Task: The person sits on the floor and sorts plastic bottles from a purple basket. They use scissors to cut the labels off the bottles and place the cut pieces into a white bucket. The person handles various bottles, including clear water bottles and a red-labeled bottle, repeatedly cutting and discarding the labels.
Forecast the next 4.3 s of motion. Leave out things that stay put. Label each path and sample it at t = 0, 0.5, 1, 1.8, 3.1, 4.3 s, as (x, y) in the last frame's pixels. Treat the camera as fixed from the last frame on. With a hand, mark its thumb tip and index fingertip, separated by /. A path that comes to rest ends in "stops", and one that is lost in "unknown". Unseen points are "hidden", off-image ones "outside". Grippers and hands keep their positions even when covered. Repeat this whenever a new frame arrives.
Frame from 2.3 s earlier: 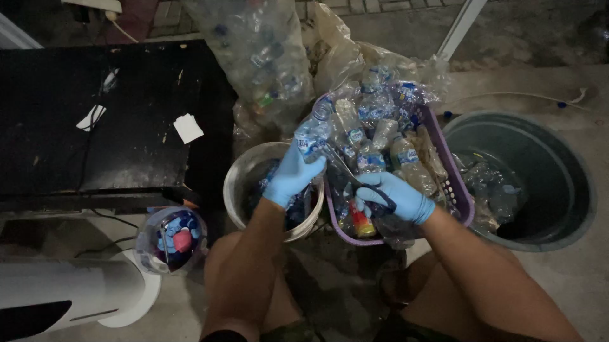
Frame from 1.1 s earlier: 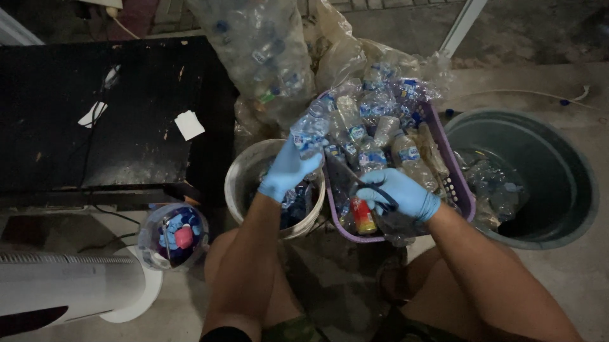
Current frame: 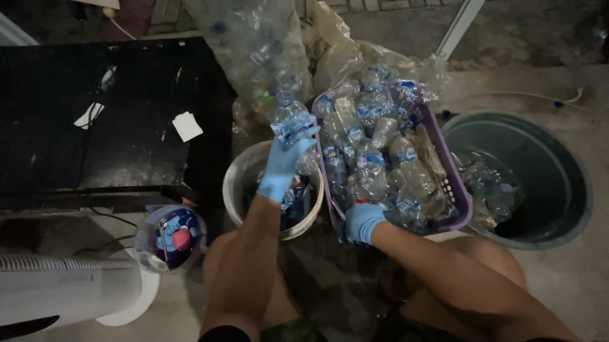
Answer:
crumpled clear water bottle: (295, 131) (301, 134) (309, 135) (345, 145) (346, 145) (348, 156)
blue label strip: (294, 127) (300, 133) (306, 130) (339, 146) (341, 145) (335, 152)
left hand: (313, 140)/(302, 119) (312, 138)/(305, 118) (324, 139)/(316, 122) (341, 160)/(326, 136) (329, 148)/(326, 150) (334, 154)/(329, 151)
right hand: (349, 233)/(358, 225) (341, 232)/(347, 220) (349, 226)/(350, 224) (343, 150)/(347, 135) (346, 145)/(348, 138) (355, 145)/(355, 131)

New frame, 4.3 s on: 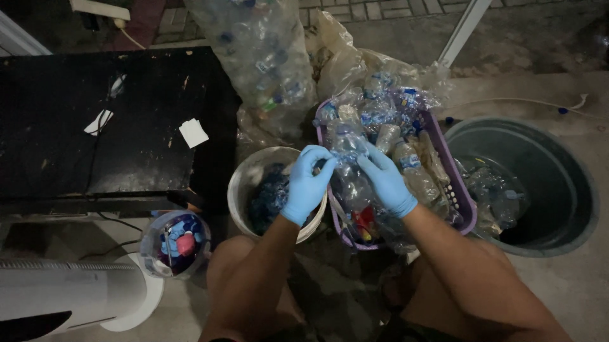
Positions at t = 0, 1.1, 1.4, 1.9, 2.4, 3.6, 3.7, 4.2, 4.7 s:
crumpled clear water bottle: (350, 163) (345, 159) (346, 160) (341, 159) (341, 153) (341, 156) (337, 156) (339, 152) (347, 148)
blue label strip: (337, 159) (332, 154) (331, 155) (326, 151) (323, 154) (275, 173) (275, 175) hidden hidden
left hand: (336, 161)/(331, 158) (335, 153)/(321, 148) (330, 154)/(324, 152) (325, 151)/(318, 147) (321, 153)/(315, 149) (299, 170)/(278, 170) (294, 183)/(274, 179) (318, 141)/(328, 136) (338, 149)/(338, 147)
right hand: (357, 152)/(357, 138) (342, 180)/(351, 147) (347, 180)/(350, 149) (351, 168)/(351, 143) (329, 190)/(365, 136) (333, 186)/(357, 133) (329, 187)/(354, 133) (329, 187)/(352, 134) (349, 185)/(365, 126)

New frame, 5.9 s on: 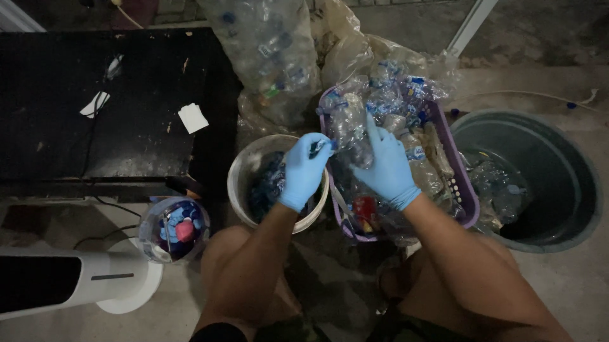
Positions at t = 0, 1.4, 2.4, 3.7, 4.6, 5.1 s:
crumpled clear water bottle: (351, 135) (336, 143) (349, 160) (348, 145) (357, 142) (489, 126)
left hand: (330, 146)/(327, 140) (299, 131)/(313, 121) (365, 134)/(355, 134) (351, 125)/(347, 120) (352, 112)/(342, 108) (348, 163)/(340, 143)
right hand: (354, 168)/(370, 115) (349, 161)/(331, 145) (331, 189)/(346, 177) (329, 168)/(332, 166) (351, 163)/(362, 161) (476, 141)/(483, 145)

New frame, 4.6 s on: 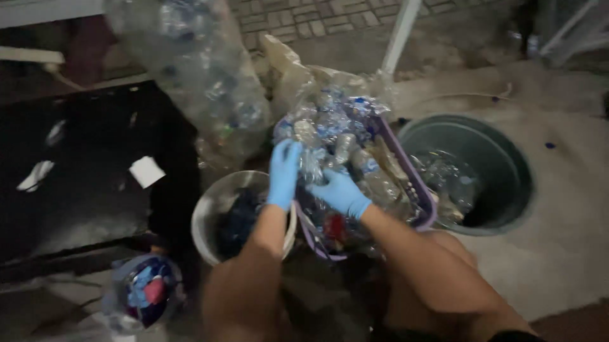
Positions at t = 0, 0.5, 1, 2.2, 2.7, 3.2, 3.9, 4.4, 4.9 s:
crumpled clear water bottle: (312, 166) (425, 132) (477, 180) (458, 172) (466, 192) stops
clear Aqua water bottle: (374, 176) (374, 176) (374, 176) (374, 176) (370, 172) (358, 152) (294, 197) (293, 183) (286, 185)
blue Aqua label: (368, 166) (368, 166) (368, 166) (368, 166) (366, 166) (352, 139) (288, 183) (290, 174) (282, 174)
left hand: (300, 141)/(291, 138) (310, 187)/(298, 170) (309, 195)/(300, 178) (310, 196)/(302, 179) (310, 194)/(300, 182) (312, 194)/(302, 181) (288, 161)/(293, 168) (290, 158)/(283, 155) (283, 160)/(275, 157)
right hand: (309, 188)/(320, 183) (416, 147)/(424, 150) (465, 178)/(463, 187) (445, 161)/(459, 160) (363, 179)/(376, 170) (351, 157)/(359, 145) (300, 190)/(289, 198) (290, 218)/(293, 198) (297, 225)/(290, 209)

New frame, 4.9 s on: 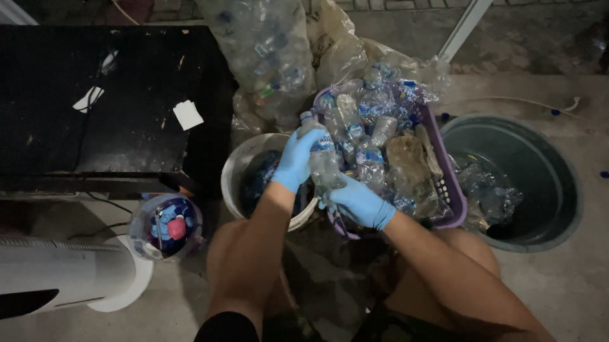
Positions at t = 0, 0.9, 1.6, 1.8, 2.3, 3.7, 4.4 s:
dark-handled scissors: (340, 219) (331, 206) (355, 164) (346, 179) (340, 184) (343, 191) (337, 208)
clear Aqua water bottle: (323, 157) (304, 148) (301, 149) (303, 149) (306, 149) (280, 137) (296, 137)
blue Aqua label: (321, 144) (304, 137) (301, 136) (303, 137) (304, 138) (277, 124) (297, 129)
left hand: (326, 130)/(318, 127) (304, 128)/(309, 124) (295, 131)/(302, 130) (293, 134)/(297, 133) (294, 139)/(300, 134) (274, 117)/(288, 117) (298, 121)/(305, 119)
right hand: (325, 197)/(321, 181) (338, 228)/(344, 218) (351, 175)/(344, 166) (351, 184)/(334, 184) (341, 189)/(333, 198) (347, 202)/(354, 205) (347, 208)/(354, 210)

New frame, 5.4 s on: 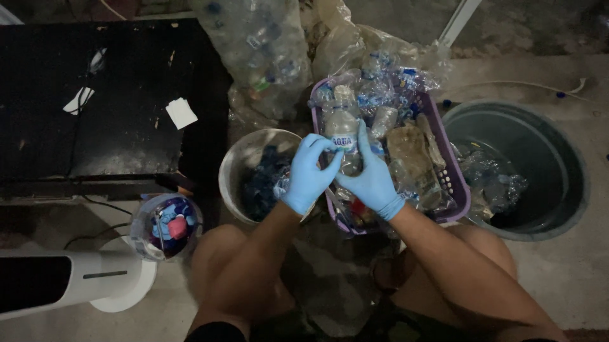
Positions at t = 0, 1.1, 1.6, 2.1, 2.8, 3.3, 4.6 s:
clear Aqua water bottle: (343, 139) (342, 138) (341, 143) (346, 143) (342, 148) (342, 149) (331, 158)
blue Aqua label: (343, 143) (341, 140) (329, 150) (324, 146) (316, 146) (318, 144) hidden
left hand: (344, 152)/(337, 150) (330, 143)/(323, 139) (323, 143)/(320, 138) (334, 146)/(328, 138) (328, 143)/(318, 135) (326, 141)/(323, 137) (300, 149)/(293, 134)
right hand: (332, 174)/(361, 122) (336, 170)/(358, 121) (327, 172)/(356, 129) (338, 166)/(361, 129) (336, 171)/(340, 139) (334, 168)/(334, 150) (332, 175)/(323, 173)

